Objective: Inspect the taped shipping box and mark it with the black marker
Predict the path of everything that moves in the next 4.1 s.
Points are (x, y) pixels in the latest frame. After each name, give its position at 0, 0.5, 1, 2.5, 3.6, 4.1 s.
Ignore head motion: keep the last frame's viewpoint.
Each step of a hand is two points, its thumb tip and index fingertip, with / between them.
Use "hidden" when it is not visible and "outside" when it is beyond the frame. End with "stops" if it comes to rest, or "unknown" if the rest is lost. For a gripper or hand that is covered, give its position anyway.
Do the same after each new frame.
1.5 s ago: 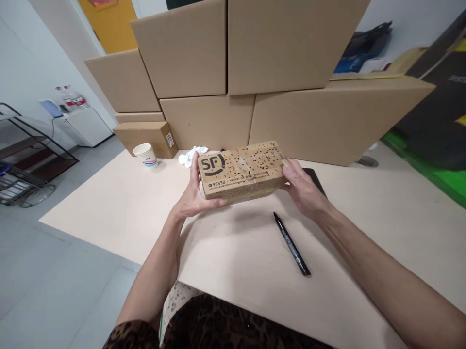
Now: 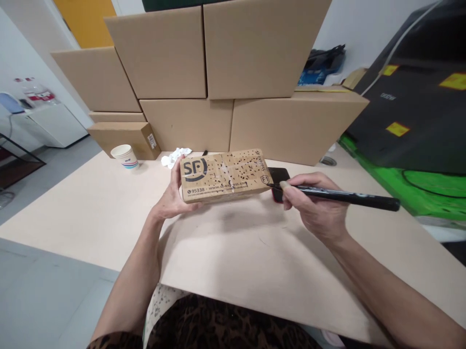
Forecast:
black marker: (335, 196) (319, 189) (314, 175) (329, 188) (266, 235) (261, 235)
right hand: (283, 187)/(288, 187) (268, 181)/(273, 190) (269, 172)/(275, 182) (279, 179)/(282, 188) (267, 216)/(256, 214) (266, 186)/(286, 173)

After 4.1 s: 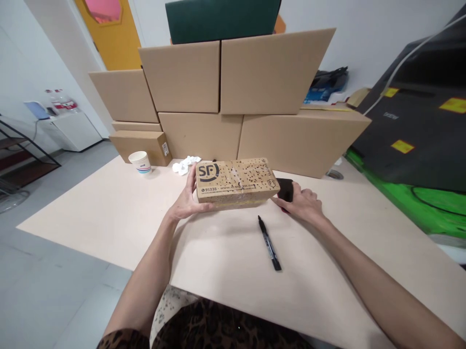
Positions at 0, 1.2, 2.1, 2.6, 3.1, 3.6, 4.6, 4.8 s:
SF cardboard box with yellow tape: (236, 182) (233, 182) (224, 183) (226, 183) (235, 183) stops
black marker: (269, 243) (269, 243) (269, 243) (269, 243) (269, 243) (269, 243) (267, 239) (279, 233)
black smartphone with red edge: (285, 190) (311, 194) (269, 195) (275, 193) (302, 194) (297, 198) (282, 207) (282, 207)
right hand: (273, 196)/(293, 184) (317, 197)/(319, 184) (282, 196)/(284, 182) (288, 192)/(291, 181) (307, 190)/(315, 191) (293, 196)/(308, 191) (271, 248)/(276, 250) (288, 243)/(288, 246)

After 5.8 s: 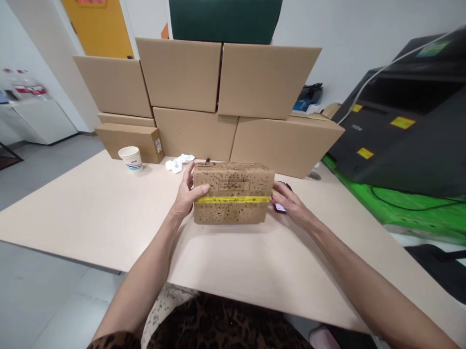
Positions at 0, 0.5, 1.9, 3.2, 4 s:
SF cardboard box with yellow tape: (232, 194) (238, 186) (243, 173) (243, 165) (235, 179)
left hand: (206, 186)/(193, 160) (197, 173)/(210, 173) (191, 173)/(209, 197) (245, 182)/(215, 160) (200, 169)/(211, 177)
right hand: (273, 193)/(264, 182) (275, 165)/(249, 168) (284, 164)/(280, 150) (278, 165)/(276, 163) (274, 164)/(269, 166)

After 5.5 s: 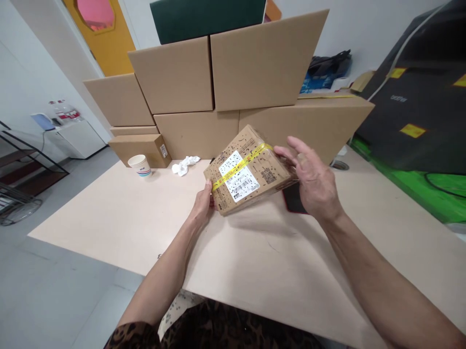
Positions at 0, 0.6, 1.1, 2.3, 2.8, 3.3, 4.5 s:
SF cardboard box with yellow tape: (246, 171) (248, 178) (234, 173) (265, 186) (260, 174) (247, 179) (239, 188)
left hand: (210, 176)/(221, 190) (204, 174)/(218, 171) (206, 182)/(199, 161) (241, 219)/(242, 176) (227, 193)/(217, 170) (216, 183)/(211, 163) (214, 191)/(208, 169)
right hand: (296, 160)/(285, 140) (289, 153)/(280, 160) (267, 167)/(267, 169) (299, 158)/(289, 163) (323, 154)/(321, 167) unknown

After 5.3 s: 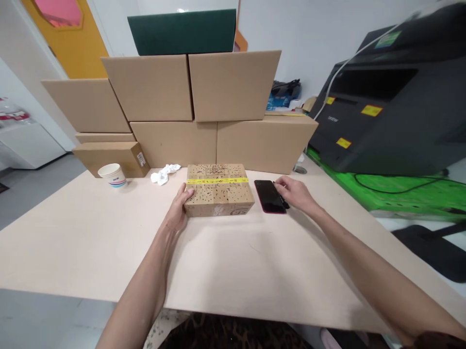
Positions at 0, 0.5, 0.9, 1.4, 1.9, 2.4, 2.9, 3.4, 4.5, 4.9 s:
black marker: (284, 199) (287, 194) (293, 174) (278, 181) (281, 182) (281, 185) (272, 187) (266, 186) (272, 184) (272, 184)
right hand: (276, 184)/(277, 186) (283, 192)/(280, 185) (284, 181)/(290, 169) (268, 176)/(275, 179) (263, 180)/(266, 183) (255, 184)/(262, 190) (246, 186)/(250, 193) (244, 187)/(249, 193) (250, 186)/(255, 193) (248, 187)/(255, 193)

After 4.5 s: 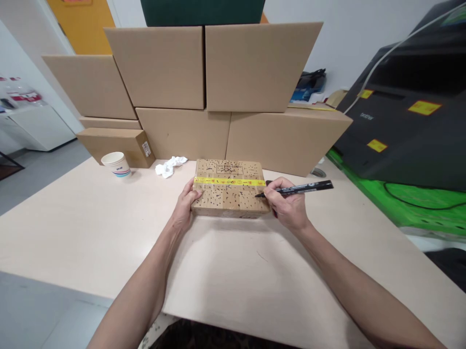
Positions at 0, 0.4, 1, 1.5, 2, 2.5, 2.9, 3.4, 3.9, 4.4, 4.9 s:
SF cardboard box with yellow tape: (230, 187) (229, 187) (230, 187) (230, 188) (230, 190) (229, 189) (229, 189) (223, 186) (223, 188) (225, 189) (223, 172)
black marker: (295, 190) (295, 189) (307, 188) (306, 204) (320, 201) (303, 208) (300, 209) (320, 218) (313, 210) (265, 202) (263, 206)
left hand: (203, 191)/(202, 175) (203, 190)/(202, 175) (203, 190)/(202, 176) (205, 190)/(204, 176) (206, 188)/(206, 177) (204, 188)/(203, 176) (205, 188)/(201, 176) (194, 180)/(200, 176) (197, 181)/(198, 178) (199, 181)/(198, 179) (184, 177)/(187, 166)
right hand: (264, 188)/(269, 196) (262, 188)/(269, 196) (272, 183)/(276, 192) (305, 205)/(297, 198) (299, 194)/(297, 192) (306, 207)/(294, 199) (303, 201)/(289, 193) (263, 199)/(254, 187) (312, 209)/(312, 195) (262, 196)/(258, 189) (271, 184)/(265, 170)

